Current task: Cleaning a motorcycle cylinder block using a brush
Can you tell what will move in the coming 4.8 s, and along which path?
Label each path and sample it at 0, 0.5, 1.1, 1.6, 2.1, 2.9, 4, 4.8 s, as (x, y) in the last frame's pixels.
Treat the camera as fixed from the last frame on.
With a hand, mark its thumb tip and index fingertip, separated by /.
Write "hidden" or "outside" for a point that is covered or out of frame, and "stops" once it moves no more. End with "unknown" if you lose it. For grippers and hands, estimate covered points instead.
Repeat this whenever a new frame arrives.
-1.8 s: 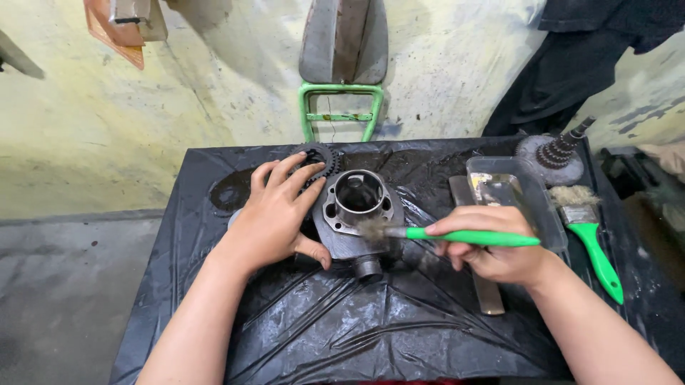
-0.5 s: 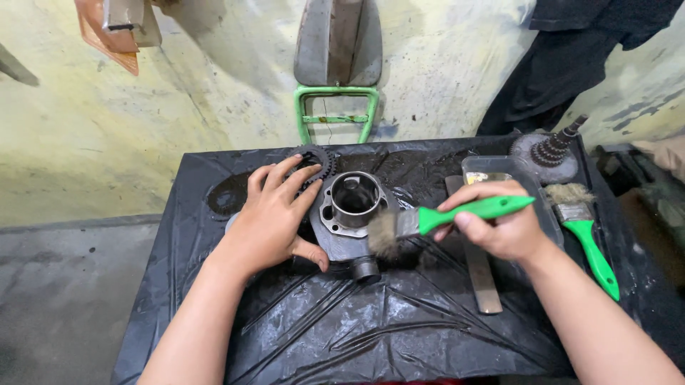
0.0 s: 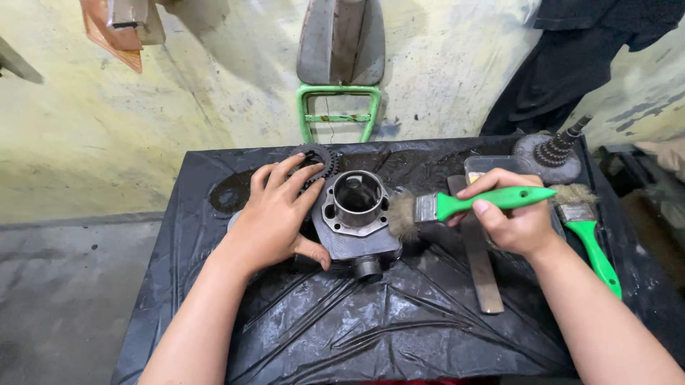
green-handled paintbrush: (466, 203) (471, 208) (453, 221) (458, 211) (440, 184) (468, 234) (472, 224) (418, 246)
right hand: (471, 204)/(457, 202) (480, 204)/(470, 204) (460, 221)/(448, 219) (468, 209)/(458, 209) (440, 190)/(434, 179) (463, 229)/(458, 238) (476, 218)/(465, 226) (424, 247)/(413, 246)

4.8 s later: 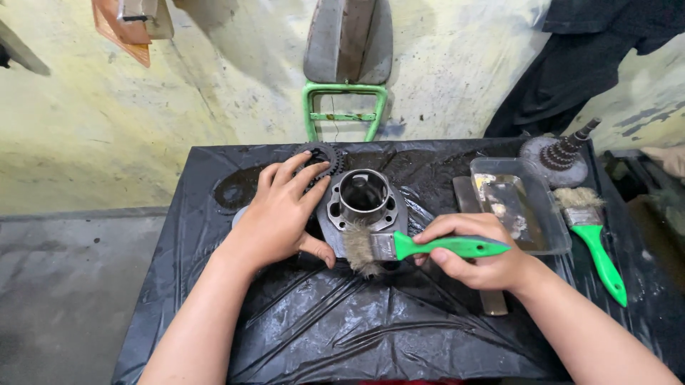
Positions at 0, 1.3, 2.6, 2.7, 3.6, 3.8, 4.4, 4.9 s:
green-handled paintbrush: (425, 246) (458, 224) (425, 242) (433, 235) (446, 193) (463, 226) (475, 226) (475, 236)
right hand: (431, 248)/(419, 246) (459, 222)/(452, 221) (428, 248)/(419, 238) (435, 237)/(426, 232) (449, 199)/(444, 187) (459, 223)/(449, 225) (475, 216)/(463, 227) (478, 228)/(462, 236)

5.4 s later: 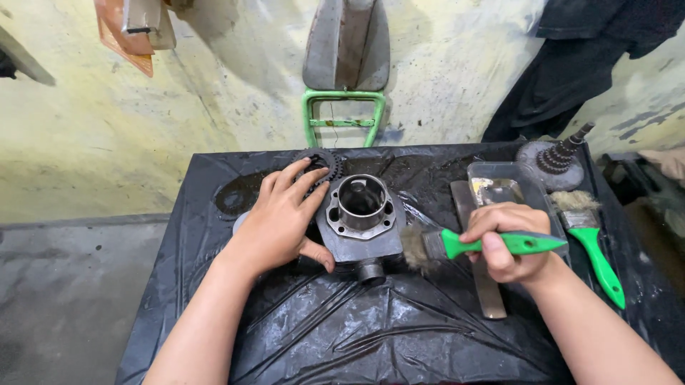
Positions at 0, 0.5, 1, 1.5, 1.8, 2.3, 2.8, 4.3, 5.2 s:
green-handled paintbrush: (477, 244) (475, 242) (474, 237) (478, 241) (442, 207) (452, 212) (455, 210) (454, 233) (461, 219)
left hand: (330, 277)/(325, 186) (330, 277)/(325, 187) (330, 276)/(325, 187) (330, 275)/(325, 186) (331, 275)/(325, 185) (331, 276)/(326, 186) (332, 275)/(325, 185) (354, 223)/(340, 202) (346, 223)/(340, 196)
right hand: (482, 230)/(465, 243) (477, 227)/(460, 241) (477, 222)/(465, 238) (479, 227)/(467, 244) (445, 214)/(437, 207) (452, 213)/(444, 209) (457, 208)/(446, 209) (460, 226)/(450, 236) (466, 211)/(455, 221)

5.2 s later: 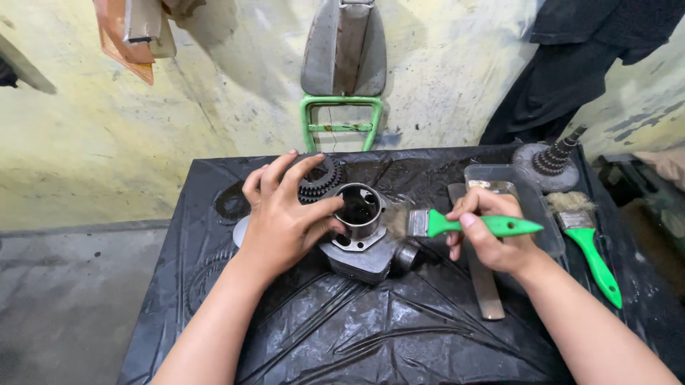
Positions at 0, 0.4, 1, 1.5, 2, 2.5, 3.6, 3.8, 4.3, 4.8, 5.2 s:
green-handled paintbrush: (459, 224) (456, 219) (453, 233) (458, 232) (464, 209) (460, 215) (464, 207) (457, 232) (468, 237) (472, 213) (470, 223)
left hand: (346, 228)/(340, 201) (358, 225)/(341, 219) (361, 223)/(346, 226) (341, 229)/(336, 204) (348, 229)/(336, 211) (364, 226)/(346, 222) (340, 221)/(337, 206) (345, 225)/(335, 209) (358, 237)/(347, 224) (346, 226)/(340, 208) (354, 226)/(338, 220)
right hand: (464, 215)/(453, 225) (461, 212)/(452, 221) (455, 229)/(448, 235) (463, 223)/(455, 233) (468, 200)/(457, 210) (462, 208)/(453, 216) (472, 201)/(460, 209) (456, 225)/(453, 235) (469, 226)/(467, 240) (474, 201)/(465, 215) (472, 210)/(466, 224)

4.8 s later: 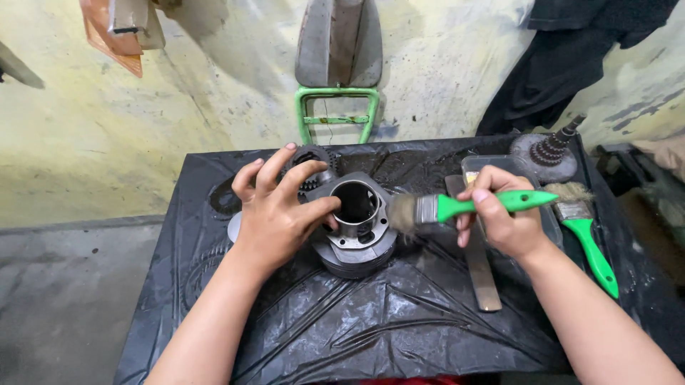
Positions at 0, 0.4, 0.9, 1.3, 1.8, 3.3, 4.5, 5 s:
green-handled paintbrush: (469, 206) (467, 217) (462, 203) (465, 215) (456, 209) (458, 196) (442, 241) (458, 223)
left hand: (342, 221)/(336, 203) (349, 221)/(334, 216) (351, 218)/(335, 221) (360, 223)/(342, 221) (331, 283)/(316, 166) (331, 265)/(321, 160) (332, 266)/(326, 167) (331, 267)/(327, 168)
right hand: (471, 194)/(462, 209) (469, 204)/(463, 218) (467, 194)/(460, 206) (468, 205)/(460, 217) (462, 204)/(453, 211) (460, 190)/(457, 195) (431, 249)/(437, 239) (454, 230)/(446, 221)

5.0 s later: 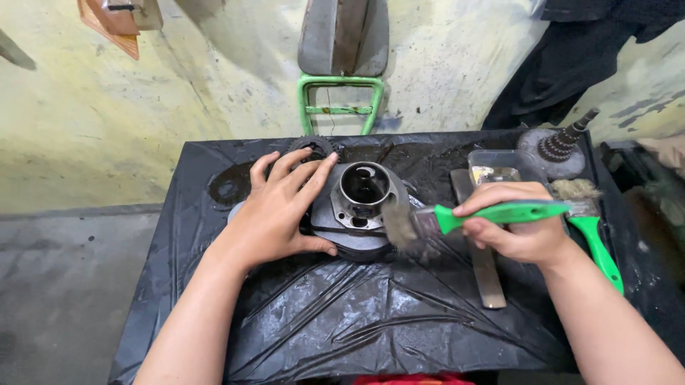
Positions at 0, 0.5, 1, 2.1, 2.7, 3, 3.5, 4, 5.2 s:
green-handled paintbrush: (469, 217) (462, 234) (452, 240) (400, 266) (554, 158) (545, 157) (538, 153) (550, 154) (474, 175)
right hand: (465, 225)/(456, 215) (453, 238)/(450, 231) (446, 248)/(440, 237) (395, 277)/(391, 266) (542, 146)/(549, 145) (532, 149)/(563, 167) (520, 156)/(535, 167) (536, 161)/(560, 180) (495, 170)/(490, 164)

